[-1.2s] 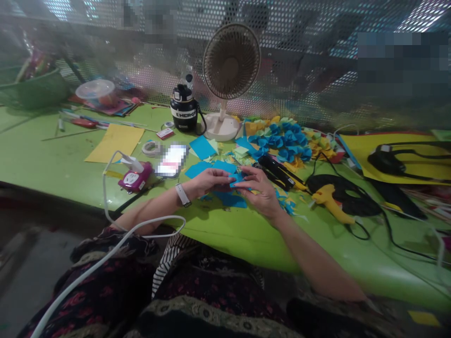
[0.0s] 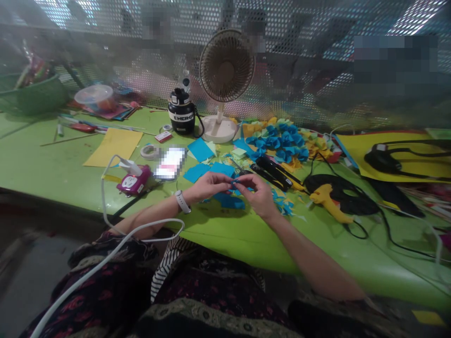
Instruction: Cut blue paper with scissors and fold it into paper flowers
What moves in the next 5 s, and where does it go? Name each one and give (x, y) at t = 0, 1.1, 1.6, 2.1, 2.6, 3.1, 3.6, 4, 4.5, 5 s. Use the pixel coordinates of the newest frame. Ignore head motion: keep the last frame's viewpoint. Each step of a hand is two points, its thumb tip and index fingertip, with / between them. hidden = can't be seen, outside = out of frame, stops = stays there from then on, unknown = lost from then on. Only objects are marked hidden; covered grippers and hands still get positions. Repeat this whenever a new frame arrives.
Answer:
folded blue paper piece: (233, 183) (230, 181) (234, 184) (235, 183) (231, 183) (231, 180) (227, 168) (224, 162) (226, 165) (227, 166)
black-handled scissors: (242, 171) (242, 171) (242, 171) (242, 171) (242, 171) (243, 173) (246, 170) (241, 179) stops
left hand: (242, 186)/(244, 182) (242, 187)/(243, 177) (245, 187)/(240, 191) (245, 188)/(239, 192) (243, 180)/(237, 181) (241, 177)/(236, 178) (236, 167)/(231, 168) (232, 162)/(227, 163) (235, 165)/(229, 166) (234, 166)/(230, 167)
right hand: (241, 183)/(244, 180) (243, 180)/(246, 182) (244, 179)/(247, 183) (242, 180)/(247, 185) (254, 176)/(255, 173) (255, 180)/(257, 177) (252, 178)/(258, 175) (244, 187)/(251, 183) (242, 191)/(249, 185) (242, 191)/(250, 186)

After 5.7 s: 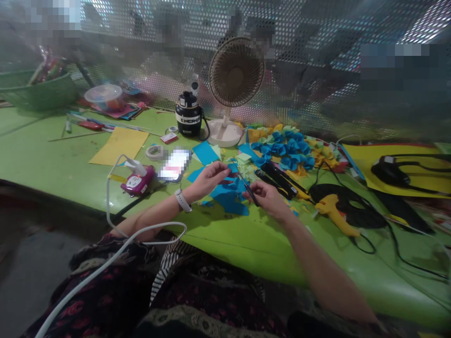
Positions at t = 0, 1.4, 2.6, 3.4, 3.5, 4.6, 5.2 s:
black-handled scissors: (247, 187) (247, 187) (247, 188) (247, 188) (247, 188) (249, 184) (249, 178)
right hand: (247, 193)/(257, 192) (248, 194)/(260, 194) (248, 195)/(257, 194) (248, 193)/(257, 194) (247, 193)/(257, 194) (250, 189)/(261, 192) (256, 184)/(261, 186)

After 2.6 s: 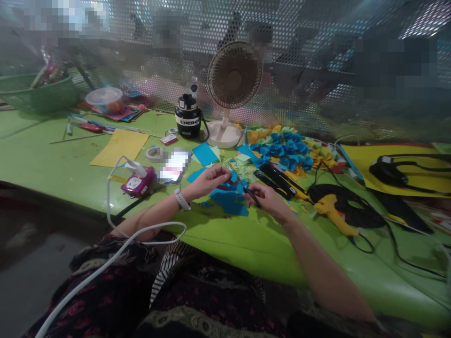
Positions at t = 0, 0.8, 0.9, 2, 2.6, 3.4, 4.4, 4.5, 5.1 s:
folded blue paper piece: (233, 177) (233, 176) (233, 176) (232, 175) (227, 176) (237, 181) (229, 197) (229, 201) (228, 180)
black-handled scissors: (246, 189) (246, 188) (246, 188) (248, 185) (248, 178) hidden hidden hidden (249, 180)
left hand: (239, 173)/(236, 176) (239, 173)/(236, 176) (239, 173)/(236, 176) (238, 171)/(235, 173) (234, 166)/(238, 171) (243, 184)/(240, 178) (243, 206)/(237, 197) (239, 210)/(235, 202) (240, 184)/(235, 175)
right hand: (247, 195)/(256, 195) (247, 194)/(256, 195) (246, 193)/(256, 195) (249, 190)/(260, 192) (255, 184)/(261, 187) (250, 180)/(249, 181) (252, 183)/(253, 186) (251, 188)/(253, 190) (247, 210)/(248, 210)

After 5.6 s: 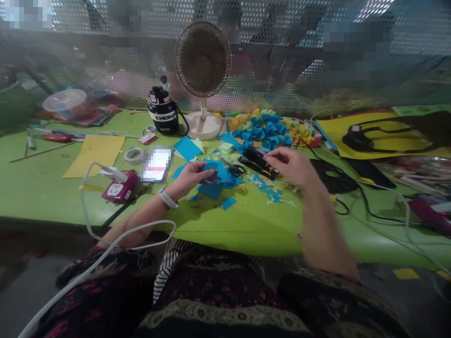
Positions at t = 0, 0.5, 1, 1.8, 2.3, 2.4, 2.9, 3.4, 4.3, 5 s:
folded blue paper piece: (213, 170) (211, 168) (208, 163) (217, 172) (222, 174) stops
left hand: (225, 169)/(221, 170) (224, 166)/(218, 166) (219, 160)/(212, 158) (227, 171)/(228, 170) (229, 173)/(228, 170) (229, 173)/(228, 168) (228, 170)/(224, 175) (227, 169)/(226, 175) (228, 173)/(223, 177) (228, 169)/(224, 175)
right hand: (271, 155)/(273, 158) (289, 170)/(289, 172) (237, 200)/(239, 193) (228, 170)/(234, 170) (231, 173)/(234, 172) (232, 170)/(236, 166) (230, 169)/(239, 173) (229, 172)/(239, 175) (230, 167)/(239, 174) (228, 173)/(239, 177)

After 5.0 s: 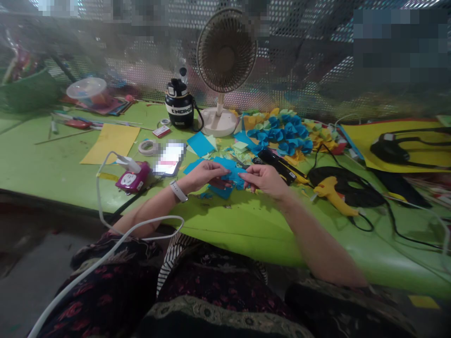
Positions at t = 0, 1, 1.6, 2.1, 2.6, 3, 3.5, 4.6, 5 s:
folded blue paper piece: (235, 176) (236, 176) (236, 176) (235, 176) (233, 178) (233, 178) (236, 182) (236, 188) (236, 188)
black stapler: (277, 164) (277, 164) (277, 164) (277, 164) (272, 164) (274, 161) (260, 200) (255, 201) (255, 201)
left hand: (241, 169)/(236, 175) (242, 175)/(235, 176) (242, 173)/(236, 175) (240, 175)/(235, 173) (239, 179)/(234, 178) (239, 178)/(232, 177) (244, 186)/(237, 184) (248, 195)/(241, 191) (246, 195)/(242, 192)
right hand: (242, 173)/(252, 178) (241, 176)/(252, 178) (242, 176)/(252, 177) (242, 176)/(252, 178) (276, 158)/(282, 150) (281, 163)/(281, 153) (269, 201)/(262, 190) (237, 169)/(239, 157) (233, 172)/(237, 156)

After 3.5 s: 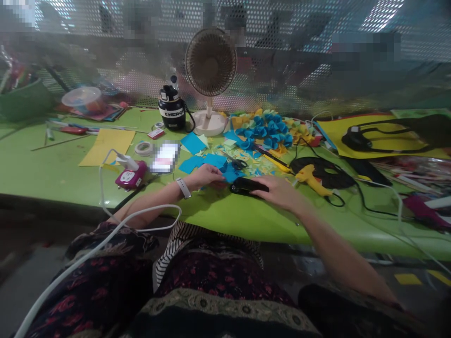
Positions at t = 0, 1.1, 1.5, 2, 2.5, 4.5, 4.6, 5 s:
left hand: (236, 178)/(230, 176) (240, 186)/(233, 183) (238, 186)/(234, 183) (240, 186)/(234, 183) (240, 186)/(233, 183) (274, 178)/(264, 181) stops
right hand: (258, 189)/(253, 180) (228, 162)/(230, 153) (226, 166)/(228, 152) (224, 167)/(228, 154) (224, 168)/(227, 156) unknown

